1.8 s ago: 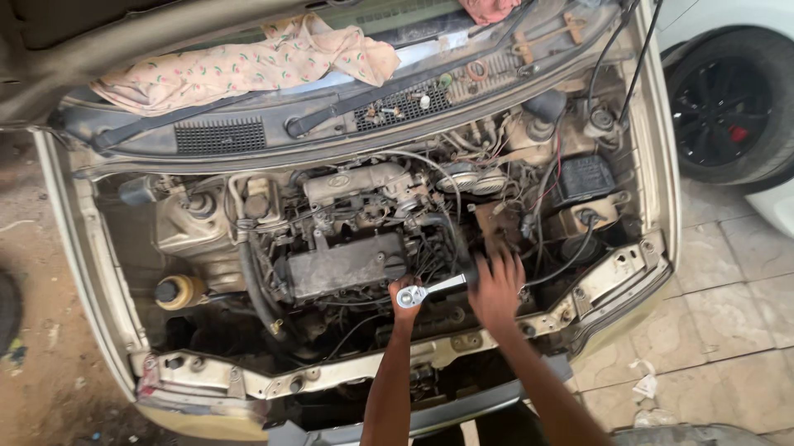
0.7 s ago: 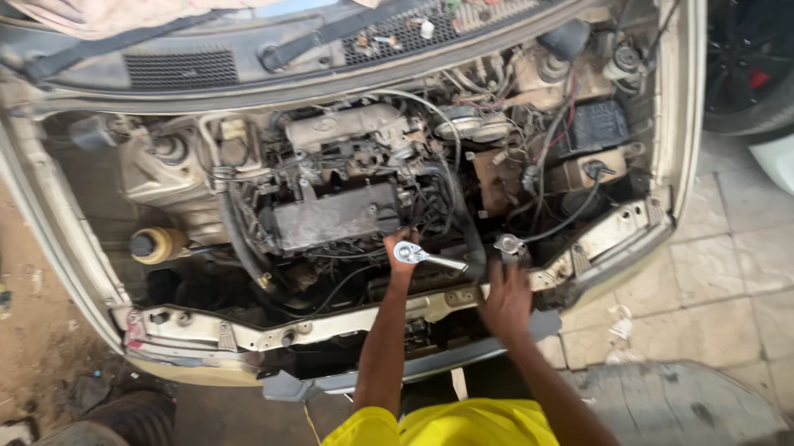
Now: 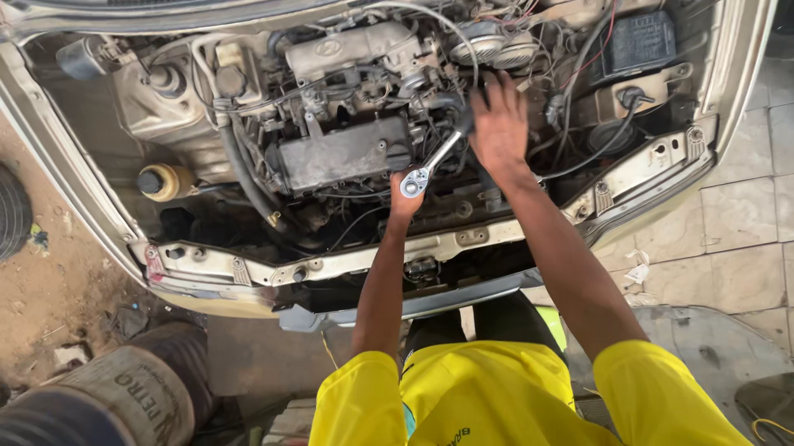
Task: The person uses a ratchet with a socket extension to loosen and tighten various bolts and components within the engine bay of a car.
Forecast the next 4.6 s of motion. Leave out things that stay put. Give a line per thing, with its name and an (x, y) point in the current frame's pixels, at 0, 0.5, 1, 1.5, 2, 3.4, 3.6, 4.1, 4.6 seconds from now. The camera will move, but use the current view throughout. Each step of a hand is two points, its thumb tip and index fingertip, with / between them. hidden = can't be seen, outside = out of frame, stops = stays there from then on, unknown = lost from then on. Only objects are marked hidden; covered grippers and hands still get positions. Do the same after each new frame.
chrome ratchet with black grip and socket extension: (440, 152) (436, 223) (441, 164) (444, 237) (618, 368) (596, 391) (596, 335) (468, 136) (436, 114)
left hand: (429, 172)/(425, 174) (427, 164)/(414, 183) (423, 166)/(414, 177) (452, 209)/(447, 210) (427, 185)/(425, 185) (421, 177)/(418, 172) (428, 179)/(424, 174) (419, 221)/(417, 231) (416, 218)/(417, 233)
right hand: (478, 121)/(474, 87) (464, 268)/(477, 253) (482, 160)/(481, 124) (433, 256)/(445, 245) (601, 386)/(618, 385) (581, 352)/(609, 337) (594, 357)/(622, 334) (458, 152)/(468, 129) (426, 127)/(435, 110)

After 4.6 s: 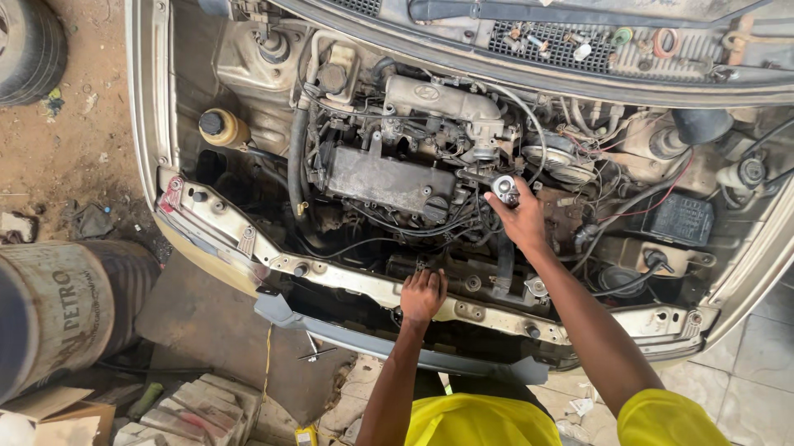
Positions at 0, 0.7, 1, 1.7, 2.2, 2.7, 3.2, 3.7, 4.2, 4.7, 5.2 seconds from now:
chrome ratchet with black grip and socket extension: (502, 188) (520, 141) (532, 154) (496, 190) (517, 148) (493, 204) (522, 163) (517, 176) (501, 201) (514, 148) (482, 217)
left hand: (440, 270)/(435, 285) (446, 257)/(439, 262) (497, 173)/(473, 147) (491, 151)/(472, 167) (491, 161)/(487, 157) (492, 153)/(479, 164) (487, 157)/(484, 158) (483, 160)/(478, 164) (486, 157)/(480, 162) (487, 161)/(479, 157) (489, 163)/(483, 166)
right hand: (488, 196)/(502, 184) (484, 174)/(473, 140) (479, 180)/(471, 142) (516, 221)/(526, 210) (563, 149)/(562, 109) (511, 255)/(525, 228) (555, 176)/(575, 151) (556, 200)/(568, 170) (523, 251)/(547, 231) (574, 141)/(571, 104) (488, 263)/(512, 234)

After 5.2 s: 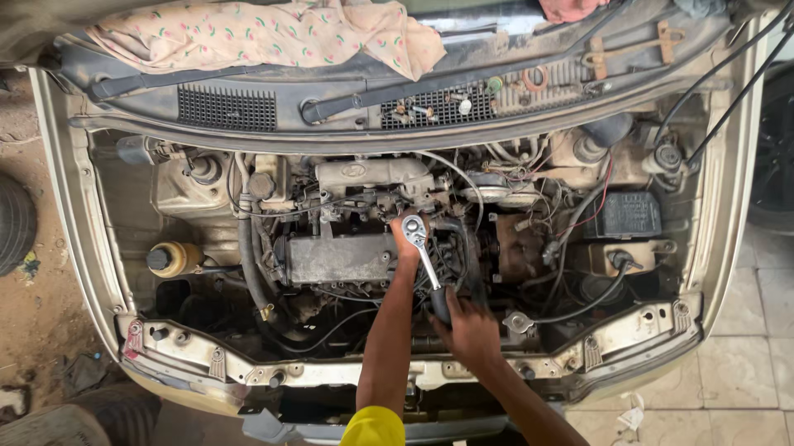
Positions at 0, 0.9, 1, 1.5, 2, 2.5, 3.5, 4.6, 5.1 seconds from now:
chrome ratchet with black grip and socket extension: (428, 266) (435, 239) (437, 206) (422, 262) (436, 197) (444, 221) (440, 196) (425, 267) (440, 204)
left hand: (425, 210)/(420, 215) (415, 206)/(400, 205) (416, 210)/(405, 205) (420, 209)/(412, 217) (415, 211)/(403, 207) (418, 214)/(411, 212) (420, 215)/(407, 210) (422, 215)/(416, 217) (417, 214)/(404, 210)
right hand: (438, 315)/(454, 279) (467, 280)/(474, 260) (485, 201)/(471, 174) (434, 313)/(450, 290) (488, 192)/(479, 160) (489, 245)/(492, 215) (485, 187)/(477, 157) (435, 315)/(448, 300) (485, 186)/(476, 163)

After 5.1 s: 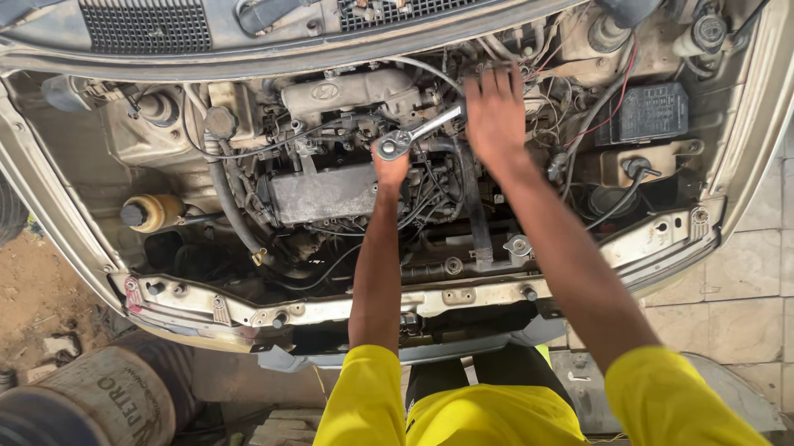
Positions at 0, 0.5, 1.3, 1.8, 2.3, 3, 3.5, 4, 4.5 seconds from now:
chrome ratchet with black grip and socket extension: (434, 125) (438, 147) (439, 121) (396, 188) (363, 173) (407, 187) (473, 97) (440, 140) (360, 144)
left hand: (410, 138)/(395, 135) (410, 147)/(405, 146) (407, 132)/(391, 130) (406, 120)/(404, 131) (404, 125)/(411, 128) (437, 140)/(435, 135) (433, 129)/(436, 121) (421, 97)/(421, 95) (425, 111)/(424, 97)
right hand: (485, 100)/(472, 72) (481, 154)/(482, 115) (490, 109)/(488, 74) (403, 267)/(399, 222) (341, 224)/(328, 190) (414, 228)/(379, 218) (511, 81)/(502, 49) (454, 203)/(471, 184) (292, 207)/(279, 188)

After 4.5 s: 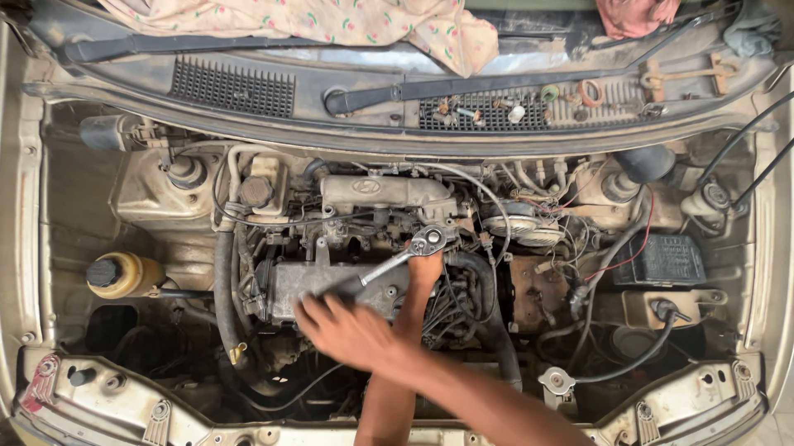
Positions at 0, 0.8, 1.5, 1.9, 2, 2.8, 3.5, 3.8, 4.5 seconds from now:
chrome ratchet with black grip and socket extension: (383, 268) (480, 275) (469, 307) (394, 309) (373, 303) (483, 245) (463, 297) (388, 284) (469, 295)
left hand: (439, 248)/(439, 236) (439, 248)/(443, 243) (443, 260)/(441, 255) (438, 257)/(430, 260) (439, 260)/(430, 265) (439, 236)/(440, 235) (451, 229)/(445, 241) (449, 232)/(444, 244) (440, 236)/(435, 248)
right hand: (311, 324)/(303, 300) (534, 312)/(535, 288) (505, 376)/(519, 353) (324, 379)/(326, 370) (297, 340)/(300, 333) (549, 252)/(544, 243) (493, 350)/(500, 353) (315, 332)/(315, 312) (506, 362)/(506, 355)

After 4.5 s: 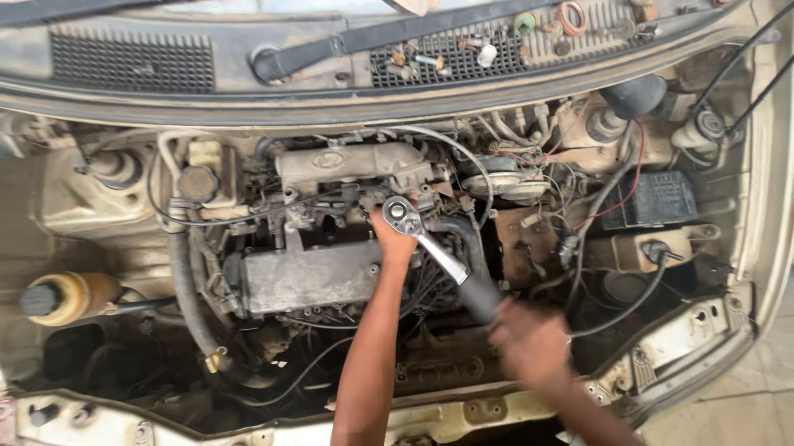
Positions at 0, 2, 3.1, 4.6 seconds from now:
chrome ratchet with black grip and socket extension: (448, 263) (451, 226) (420, 294) (417, 330)
left hand: (414, 200)/(410, 213) (405, 214)/(402, 208) (407, 216)/(399, 228) (418, 237)/(403, 260)
right hand: (489, 332)/(489, 325) (535, 237)/(518, 223) (450, 398)/(440, 384) (407, 404)/(423, 351)

